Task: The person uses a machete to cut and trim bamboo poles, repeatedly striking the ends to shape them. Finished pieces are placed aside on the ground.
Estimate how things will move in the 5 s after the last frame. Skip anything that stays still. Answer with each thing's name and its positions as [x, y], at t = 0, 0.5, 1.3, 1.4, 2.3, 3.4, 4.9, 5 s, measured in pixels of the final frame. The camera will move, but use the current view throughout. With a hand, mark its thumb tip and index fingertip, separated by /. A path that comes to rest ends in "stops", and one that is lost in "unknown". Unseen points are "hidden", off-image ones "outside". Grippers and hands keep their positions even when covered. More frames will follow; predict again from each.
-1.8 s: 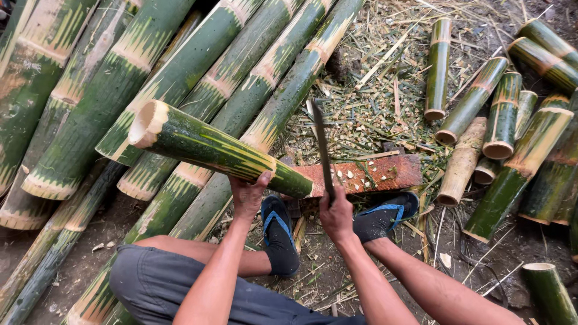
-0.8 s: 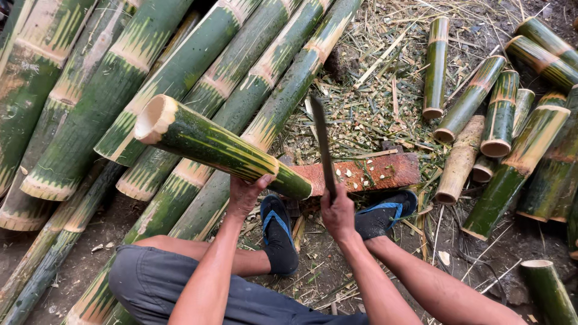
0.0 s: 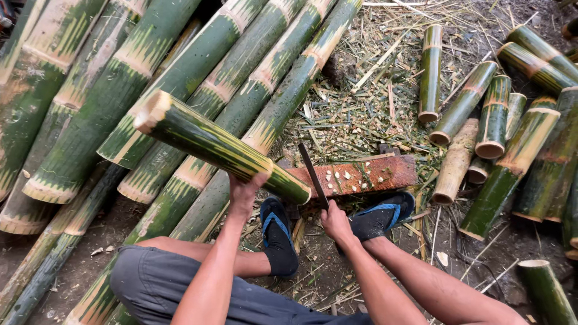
machete with blue handle: [318, 188] [331, 156] [322, 191] [323, 193] [319, 252] stops
green bamboo tube with yellow streaks: [224, 150] [223, 146] [228, 150] [229, 147] outside outside stops
dark green bamboo tube: [547, 294] [547, 294] [547, 294] [547, 294] [547, 294] [547, 294] [348, 118] [289, 129]
left hand: [264, 178]/[239, 150] [270, 166]/[237, 152] [267, 176]/[252, 156] [262, 173]/[249, 152] [510, 170]/[486, 135] [502, 255]/[496, 243] [259, 154]/[269, 139] [224, 172]/[224, 132]
right hand: [324, 209]/[330, 209] [327, 194]/[334, 193] [324, 209]/[327, 208] [323, 214]/[330, 211] [516, 246]/[518, 220] [530, 257]/[538, 258] [518, 147]/[511, 141] [453, 140]/[440, 140]

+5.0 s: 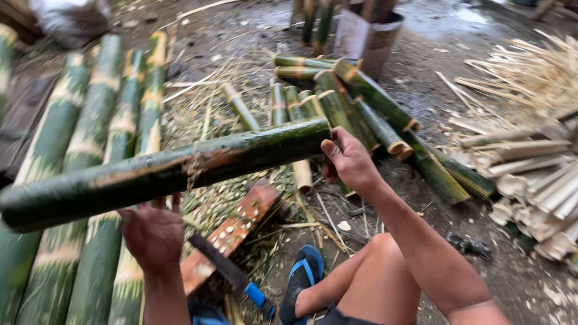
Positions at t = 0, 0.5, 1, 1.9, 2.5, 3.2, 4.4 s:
machete with blue handle: [229, 271] [281, 231] [267, 173] [253, 198] [265, 198] [242, 153] [287, 213]
dark green bamboo tube: [176, 173] [173, 179] [205, 184] [220, 186] [212, 178] [203, 189] [189, 193]
left hand: [125, 226]/[125, 192] [179, 185]/[127, 169] [223, 175]/[175, 152] [242, 168]/[186, 151] [234, 171]/[180, 152] [203, 176]/[160, 151] [173, 181]/[128, 172]
right hand: [324, 142]/[321, 144] [282, 252]/[294, 243] [289, 203]/[295, 189] [268, 197]/[275, 192] [281, 216]/[289, 203] [279, 211]/[284, 199] [297, 231]/[307, 228]

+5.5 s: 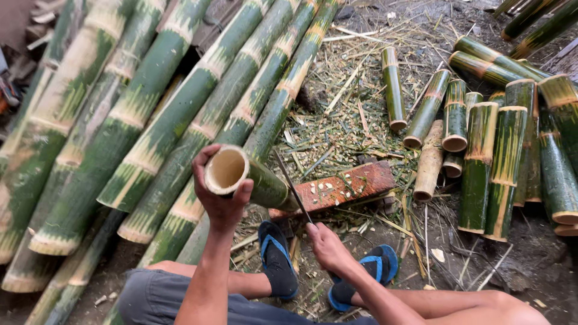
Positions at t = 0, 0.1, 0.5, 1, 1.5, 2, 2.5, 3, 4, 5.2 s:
machete with blue handle: [300, 203] [276, 182] [280, 180] [270, 177] [256, 171] [297, 202] [279, 187] [270, 178] [298, 204] [279, 183]
dark green bamboo tube: [256, 182] [251, 182] [255, 182] [244, 177] [238, 178] [251, 179] [253, 186] [247, 180] [236, 185] [242, 174]
left hand: [251, 180]/[214, 148] [251, 177]/[214, 147] [256, 165]/[214, 144] [242, 159]/[196, 148] [236, 157]/[197, 159] [250, 168]/[206, 140] [248, 163]/[203, 144] [246, 157]/[192, 146] [222, 177]/[178, 150] [245, 162]/[197, 146]
right hand: [306, 220]/[313, 232] [304, 234]/[305, 239] [299, 216]/[298, 228] [294, 225]/[293, 231] [279, 224]/[281, 228] [308, 221]/[311, 239] [299, 222]/[295, 218] [294, 229]/[294, 237] [305, 224]/[307, 236] [289, 212]/[291, 223]

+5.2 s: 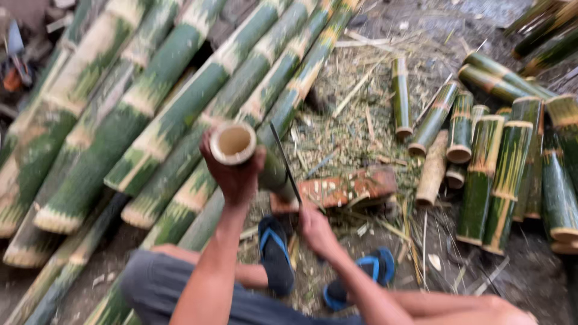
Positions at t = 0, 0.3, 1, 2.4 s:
machete with blue handle: [291, 179] [295, 193] [312, 205] [288, 179]
left hand: [264, 155]/[219, 136] [263, 158]/[219, 136] [257, 171]/[218, 134] [255, 155]/[209, 138]
right hand: [298, 208]/[299, 220] [301, 213]/[302, 220] [317, 214]/[320, 235] [294, 207]/[296, 219]

